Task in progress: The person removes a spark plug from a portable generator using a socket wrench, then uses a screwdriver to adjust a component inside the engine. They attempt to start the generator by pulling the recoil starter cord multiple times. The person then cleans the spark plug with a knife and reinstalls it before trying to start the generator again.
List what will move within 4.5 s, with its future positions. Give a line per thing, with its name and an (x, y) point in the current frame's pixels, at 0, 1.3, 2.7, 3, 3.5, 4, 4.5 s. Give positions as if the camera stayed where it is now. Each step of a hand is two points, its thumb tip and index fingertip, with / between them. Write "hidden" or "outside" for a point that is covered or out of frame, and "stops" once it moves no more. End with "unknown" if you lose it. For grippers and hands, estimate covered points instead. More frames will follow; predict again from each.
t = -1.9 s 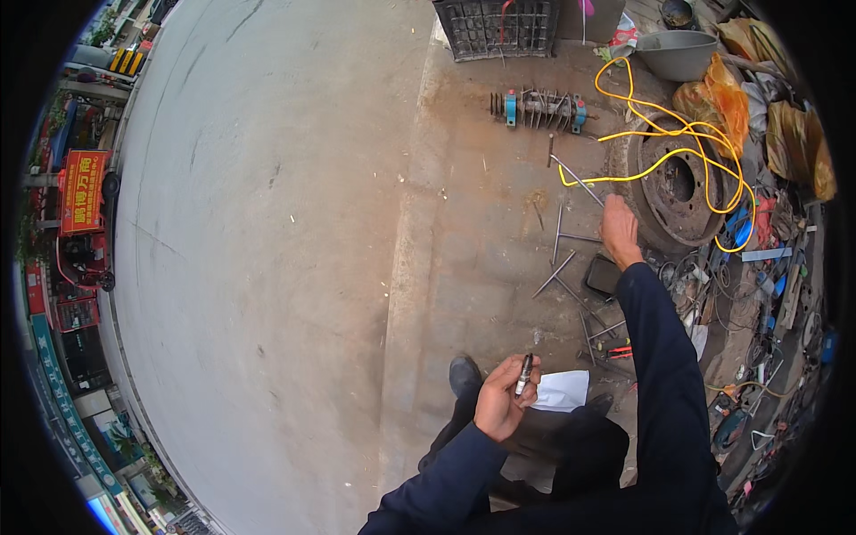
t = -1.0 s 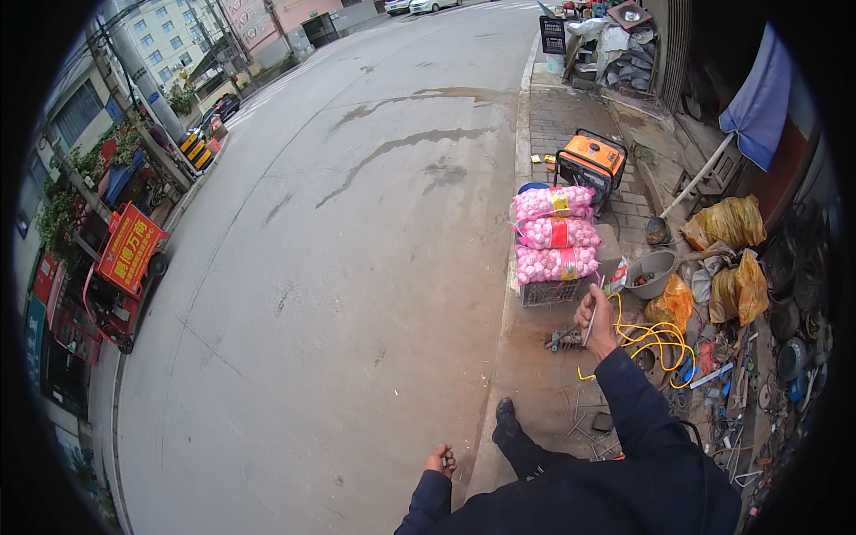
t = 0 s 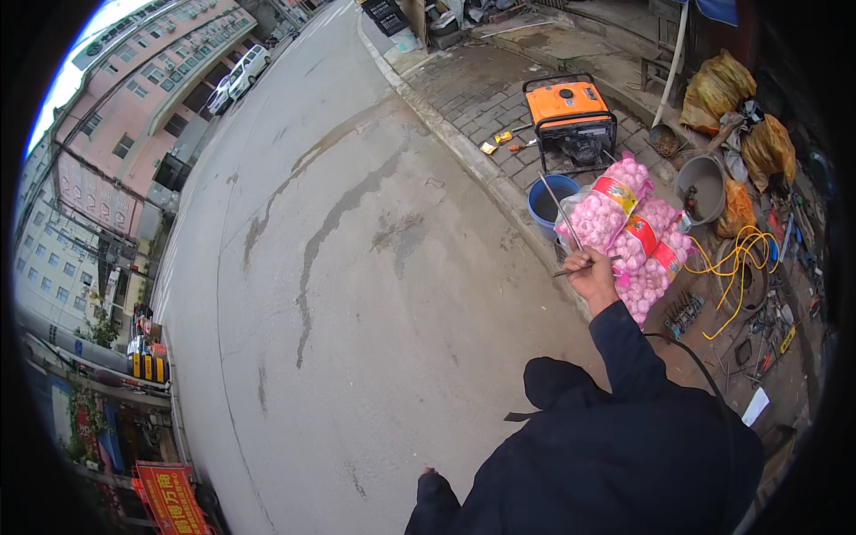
metal T-handle socket wrench: (566, 225) (502, 153) (504, 129) (508, 130) (513, 133) stops
white ceramic and metal spark plug: hidden (361, 112) (539, 85) (536, 76) stops
left hand: (417, 460)/(427, 462) (366, 108)/(365, 112) (540, 90)/(542, 90) (538, 81)/(541, 82) stops
right hand: (582, 245)/(571, 240) (504, 157)/(499, 154) (491, 128)/(490, 132) (497, 131)/(495, 133) (505, 134)/(504, 137) stops

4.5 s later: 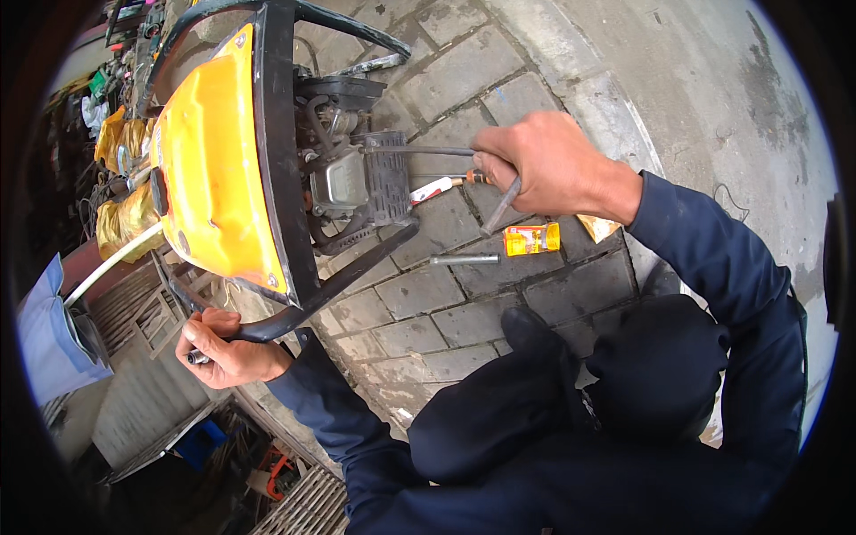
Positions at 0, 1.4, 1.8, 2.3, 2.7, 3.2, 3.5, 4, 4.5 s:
metal T-handle socket wrench: (441, 151) (447, 208) (447, 208) (445, 205) (446, 217) (446, 225) (418, 232) (404, 226) (405, 257)
right hand: (496, 165)/(508, 163) (504, 223)/(513, 216) (506, 224)/(511, 216) (504, 221)/(515, 214) (491, 238)/(485, 222) (496, 248)/(475, 226) (469, 252)/(445, 233) (461, 247)/(425, 224) (432, 286)/(415, 248)

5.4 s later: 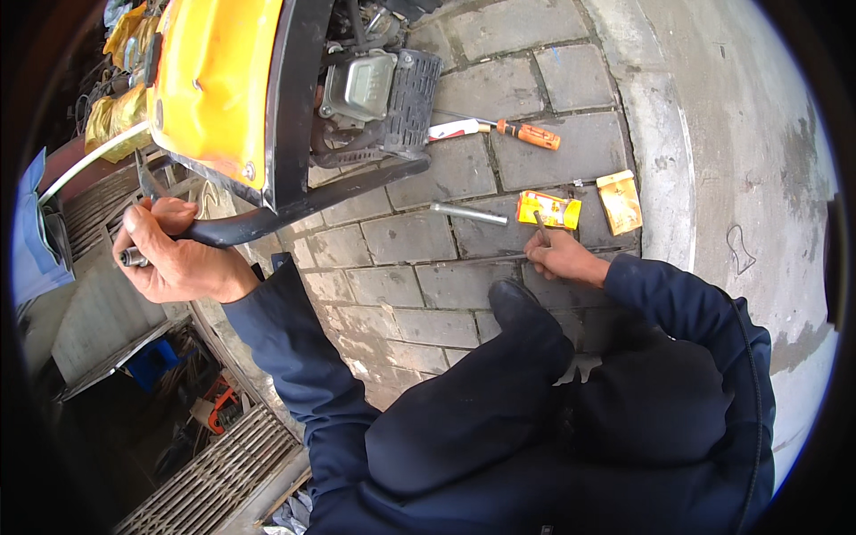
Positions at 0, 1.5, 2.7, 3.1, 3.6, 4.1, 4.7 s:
white ceramic and metal spark plug: (135, 257) (115, 260) (119, 258) (117, 269) (124, 258) (135, 251) (134, 259)
left hand: (128, 210)/(142, 211) (123, 212)/(133, 205) (123, 208)/(136, 202) (122, 229)/(143, 221) (124, 208)/(146, 214) (134, 204)/(158, 217) (135, 205)/(148, 213)
right hand: (528, 255)/(529, 256) (341, 49)/(342, 40) (333, 43)/(336, 37) (334, 62)/(327, 50) (337, 56)/(340, 50) (367, 28)/(377, 28) (590, 19)/(597, 17)

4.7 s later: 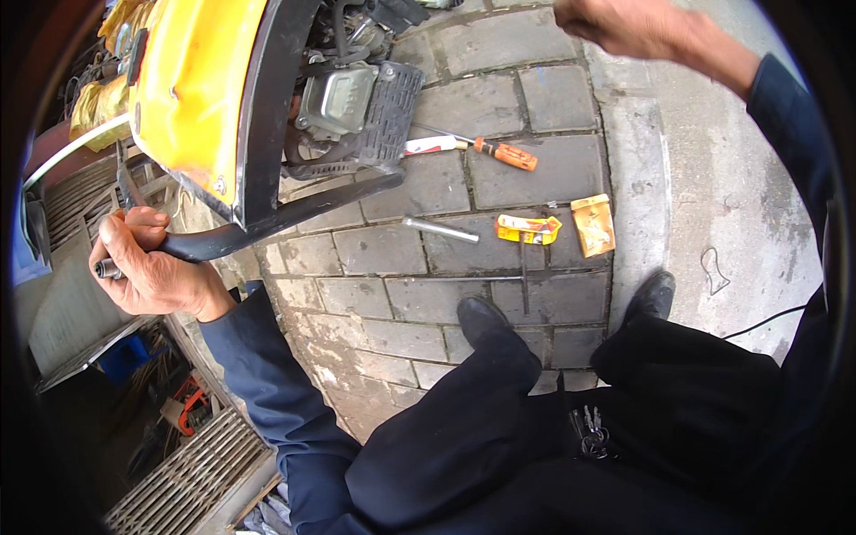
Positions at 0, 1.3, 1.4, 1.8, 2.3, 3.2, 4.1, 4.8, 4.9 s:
white ceramic and metal spark plug: (108, 269) (106, 240) (105, 240) (103, 241) (189, 318) (389, 177) (372, 153) (383, 148) (383, 145)
silver tubular spark plug socket: (441, 229) (441, 229) (441, 229) (441, 229) (429, 229) (394, 28) (330, 71) hidden hidden
black rubber spark plug cap: hidden (350, 64) (376, 97) hidden hidden hidden hidden hidden hidden
left hand: (110, 213)/(122, 221) (113, 191)/(126, 197) (113, 192)/(126, 200) (110, 194)/(125, 200) (187, 297)/(201, 296) (406, 153)/(346, 123) (394, 139)/(353, 114) (403, 137)/(356, 109) (406, 143)/(360, 111)
right hand: (580, 42)/(587, 40) (367, 73)/(365, 50) (400, 106)/(380, 89) (366, 124)/(355, 115) (456, 238)/(450, 226) (405, 1)/(423, 10) (318, 66)/(344, 53) (327, 80)/(345, 52) (336, 76)/(350, 49)

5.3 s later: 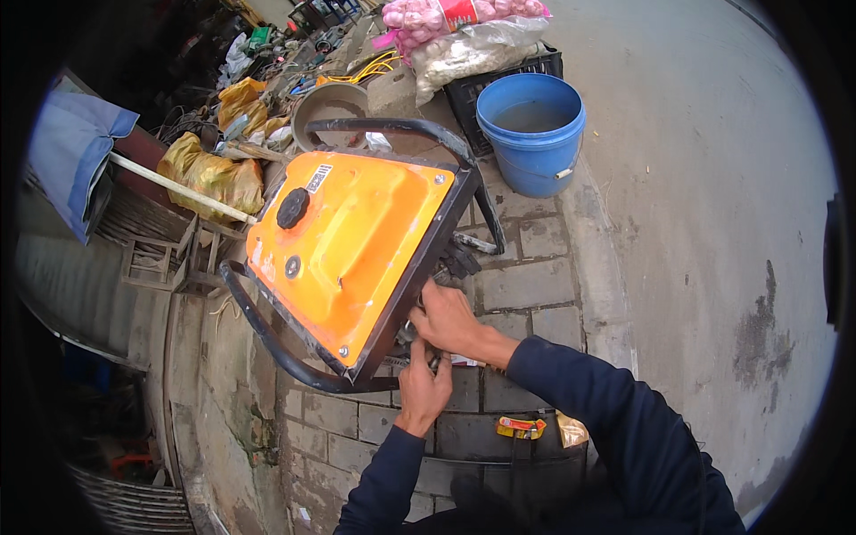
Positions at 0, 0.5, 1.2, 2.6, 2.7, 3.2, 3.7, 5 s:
white ceramic and metal spark plug: (433, 360) (421, 380) (471, 417) stops
silver tubular spark plug socket: hidden (417, 284) (417, 284) (411, 294) (411, 295) (415, 290) (417, 285) (405, 270)
orange and black handled screwdriver: (501, 368) (501, 368) (501, 368) (384, 396) (379, 396) (368, 388) (369, 413) (346, 427)
left hand: (446, 355)/(425, 327) (439, 371)/(423, 354) (473, 421)/(468, 411) (382, 423)/(392, 421) (376, 421)/(386, 419) (376, 419)/(354, 402) (377, 438)/(358, 429) (358, 450)/(347, 440)
right hand: (411, 304)/(417, 278) (454, 309)/(454, 293) (504, 379)/(513, 371) (424, 295)/(418, 291) (424, 297)/(418, 292) (426, 293)/(418, 289) (413, 305)/(423, 293) (426, 294)/(428, 281)

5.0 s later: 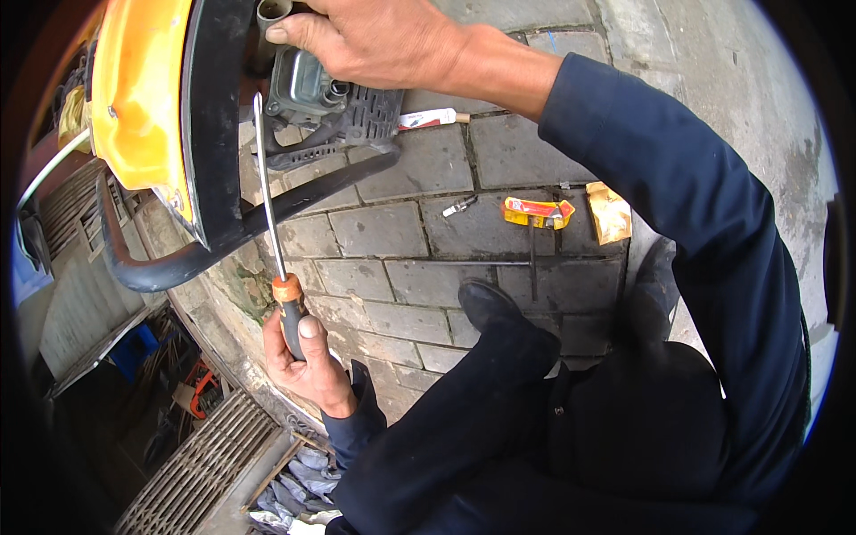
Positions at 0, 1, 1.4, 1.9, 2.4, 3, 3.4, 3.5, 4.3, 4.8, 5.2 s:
silver tubular spark plug socket: (270, 19) (291, 29) (307, 31) (335, 17) (386, 30) (370, 35) (313, 19) (293, 17) (301, 30) (317, 20) (355, 38)
orange and black handled screwdriver: (285, 282) (315, 228) (344, 185) (380, 137) (435, 108) (529, 201) (481, 277) (468, 284) (474, 288) (483, 286) (488, 277)
left hand: (301, 318)/(289, 304) (334, 265)/(323, 252) (362, 218)/(354, 204) (407, 158)/(425, 166) (477, 94)/(483, 110) (554, 202)/(551, 222) (502, 281)/(491, 295) (492, 284)/(483, 301) (496, 288)/(489, 306) (504, 289)/(496, 306) (510, 282)/(500, 298)
right hand: (280, 27)/(280, 6) (312, 25)/(293, 15) (285, 43)/(287, 24) (282, 46)/(292, 29) (315, 58)/(306, 35) (284, 54)/(323, 23) (276, 46)/(299, 21) (268, 41)/(292, 15) (246, 45)/(274, 23) (253, 40)/(278, 12) (283, 41)/(285, 5)

